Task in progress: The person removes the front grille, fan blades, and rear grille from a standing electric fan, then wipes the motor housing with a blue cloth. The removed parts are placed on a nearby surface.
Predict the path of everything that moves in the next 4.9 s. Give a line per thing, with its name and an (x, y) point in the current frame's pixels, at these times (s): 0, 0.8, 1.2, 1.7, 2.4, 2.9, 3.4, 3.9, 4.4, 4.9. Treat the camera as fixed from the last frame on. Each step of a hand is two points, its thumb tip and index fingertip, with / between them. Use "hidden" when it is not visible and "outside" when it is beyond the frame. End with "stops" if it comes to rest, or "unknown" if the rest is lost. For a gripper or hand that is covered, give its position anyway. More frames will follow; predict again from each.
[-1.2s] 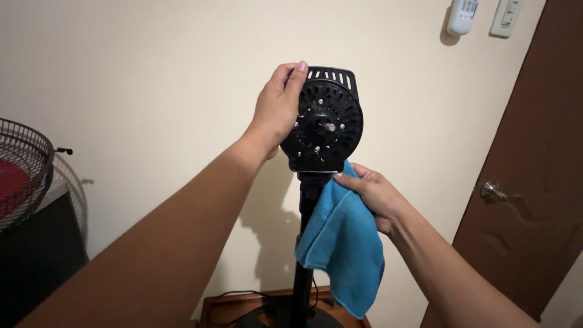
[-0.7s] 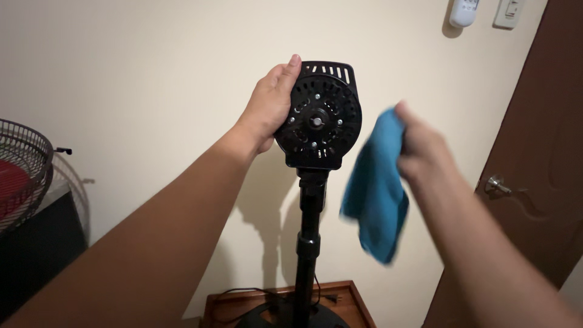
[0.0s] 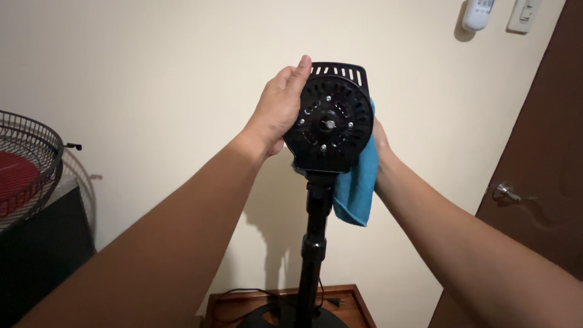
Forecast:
blue cloth: (359, 178) (362, 164) (362, 166) (339, 151) (336, 164) (337, 150) (330, 159) (343, 147) (355, 168) (377, 150)
black standing fan motor head: (329, 119) (324, 119) (319, 117) (310, 118) (310, 118) (309, 118) (310, 117) (310, 118) (314, 115) (323, 121)
left hand: (305, 57)/(318, 81) (297, 51)/(318, 78) (286, 54)/(311, 81) (283, 55)/(309, 80) (284, 55)/(307, 81) (284, 54)/(308, 81) (283, 55)/(306, 82) (283, 55)/(307, 84) (291, 51)/(298, 76) (360, 101)/(304, 80)
right hand: (354, 99)/(336, 105) (397, 103)/(363, 104) (388, 113)/(377, 105) (341, 89)/(333, 93) (343, 131)/(342, 117) (346, 88)/(336, 93) (342, 123)/(344, 102) (349, 84)/(335, 94) (382, 114)/(366, 108) (368, 84)/(350, 93)

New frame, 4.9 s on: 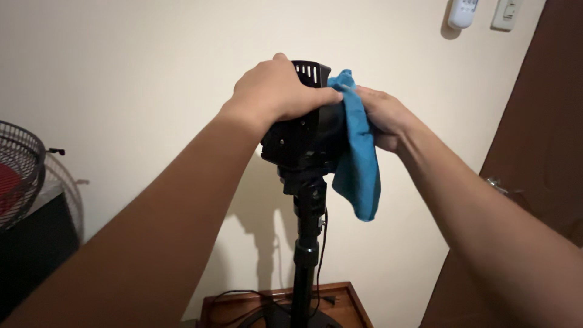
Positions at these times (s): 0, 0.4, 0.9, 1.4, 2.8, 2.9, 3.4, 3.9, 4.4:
blue cloth: (359, 149) (354, 151) (330, 185) (315, 206) (315, 221) (314, 221) (317, 221) stops
left hand: (340, 101)/(286, 82) (331, 104)/(287, 91) (329, 106)/(277, 79) (324, 101)/(273, 69) stops
right hand: (348, 85)/(332, 94) (357, 84)/(343, 98) (366, 121)/(340, 122) (326, 152)/(315, 156) (301, 185)/(301, 180) (300, 187)/(301, 178) (318, 180)/(312, 184) (314, 180)/(310, 186) (340, 177)/(315, 184)

